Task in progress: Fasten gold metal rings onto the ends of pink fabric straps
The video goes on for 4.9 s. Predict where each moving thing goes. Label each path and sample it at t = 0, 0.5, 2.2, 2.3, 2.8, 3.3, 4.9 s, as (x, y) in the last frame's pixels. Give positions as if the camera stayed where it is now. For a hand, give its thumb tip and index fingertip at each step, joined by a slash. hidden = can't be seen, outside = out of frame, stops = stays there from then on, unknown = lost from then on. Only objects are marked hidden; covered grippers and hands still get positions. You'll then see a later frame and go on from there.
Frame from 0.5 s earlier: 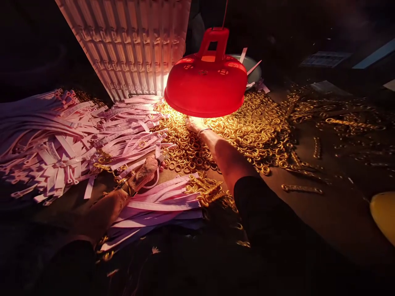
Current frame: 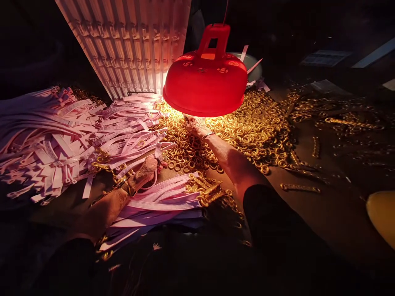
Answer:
pink fabric strap: hidden (159, 148) (168, 154) (168, 153) (170, 156) (168, 159) (175, 161)
gold metal ring: (187, 120) (182, 144) (184, 153) (184, 153) (178, 158) (180, 156) (188, 158)
right hand: (189, 124)/(184, 121) (177, 144)/(186, 147) (180, 153)/(187, 156) (180, 153)/(186, 157) (177, 156)/(182, 159) (177, 156)/(183, 158) (185, 146)/(189, 154)

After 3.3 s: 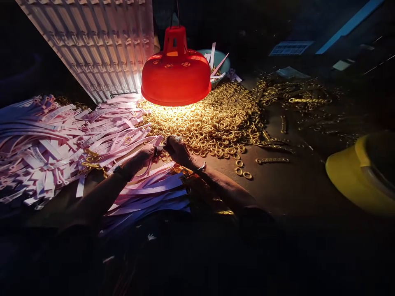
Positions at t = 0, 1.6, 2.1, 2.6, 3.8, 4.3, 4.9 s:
pink fabric strap: (154, 150) (160, 150) (158, 150) (164, 178) (152, 174) hidden hidden
pink fabric strap: hidden hidden hidden hidden hidden (152, 142) (161, 143)
gold metal ring: (164, 145) (169, 144) (169, 145) (176, 169) hidden hidden hidden
left hand: (166, 150)/(162, 149) (174, 139)/(163, 150) (173, 141)/(161, 148) (178, 171)/(170, 175) (130, 186)/(125, 185) (151, 150)/(150, 144) (164, 152)/(158, 150)
right hand: (160, 145)/(166, 146) (165, 134)/(172, 142) (165, 154)/(171, 149) (169, 176)/(176, 172) (218, 159)/(217, 162) (255, 157)/(261, 168) (170, 143)/(167, 138)

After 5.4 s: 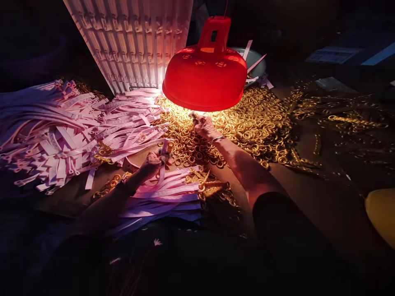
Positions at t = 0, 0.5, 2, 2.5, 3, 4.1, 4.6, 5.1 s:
pink fabric strap: (164, 156) (162, 161) (167, 154) (171, 150) (177, 153) (178, 160) (176, 158) (179, 202)
gold metal ring: (193, 118) hidden hidden (202, 143) (188, 149) (187, 152) (185, 153) (195, 196)
left hand: (175, 157)/(169, 156) (174, 157)/(168, 157) (178, 154)/(172, 156) (180, 146)/(179, 152) (186, 149)/(175, 154) (189, 153)/(175, 161) (196, 154)/(183, 160) (197, 197)/(186, 197)

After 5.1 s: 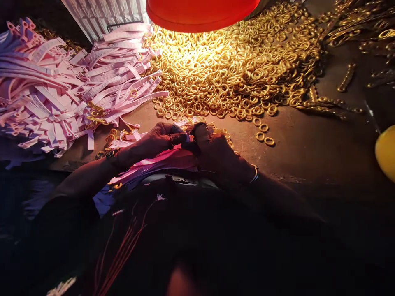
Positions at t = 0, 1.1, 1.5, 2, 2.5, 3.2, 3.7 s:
pink fabric strap: (173, 141) (164, 139) (175, 128) hidden hidden hidden hidden
left hand: (192, 137)/(181, 140) (150, 141)/(150, 140) (174, 117)/(170, 110) (194, 114)/(192, 109) (194, 112)/(193, 109) (187, 98)/(188, 96) (185, 110)/(191, 108)

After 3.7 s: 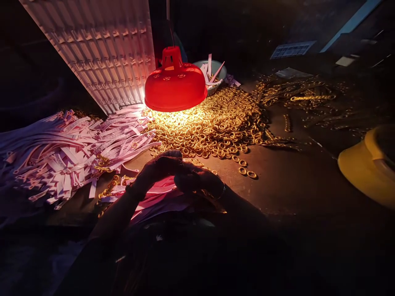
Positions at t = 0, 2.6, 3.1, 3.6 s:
short gold chain: hidden (251, 149) (184, 146) (166, 149)
left hand: (170, 158)/(177, 156) (157, 183)/(157, 181) unknown

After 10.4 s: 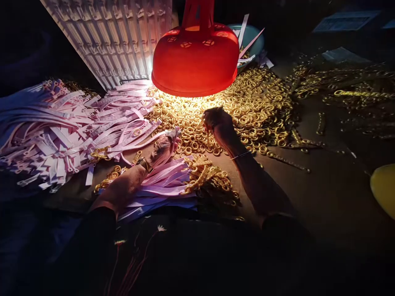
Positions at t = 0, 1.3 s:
pink fabric strap: (162, 136) (174, 146)
short gold chain: (208, 134) (190, 144)
left hand: (178, 127)/(176, 133) (191, 140)/(180, 149)
right hand: (203, 112)/(205, 118) (183, 131)/(191, 139)

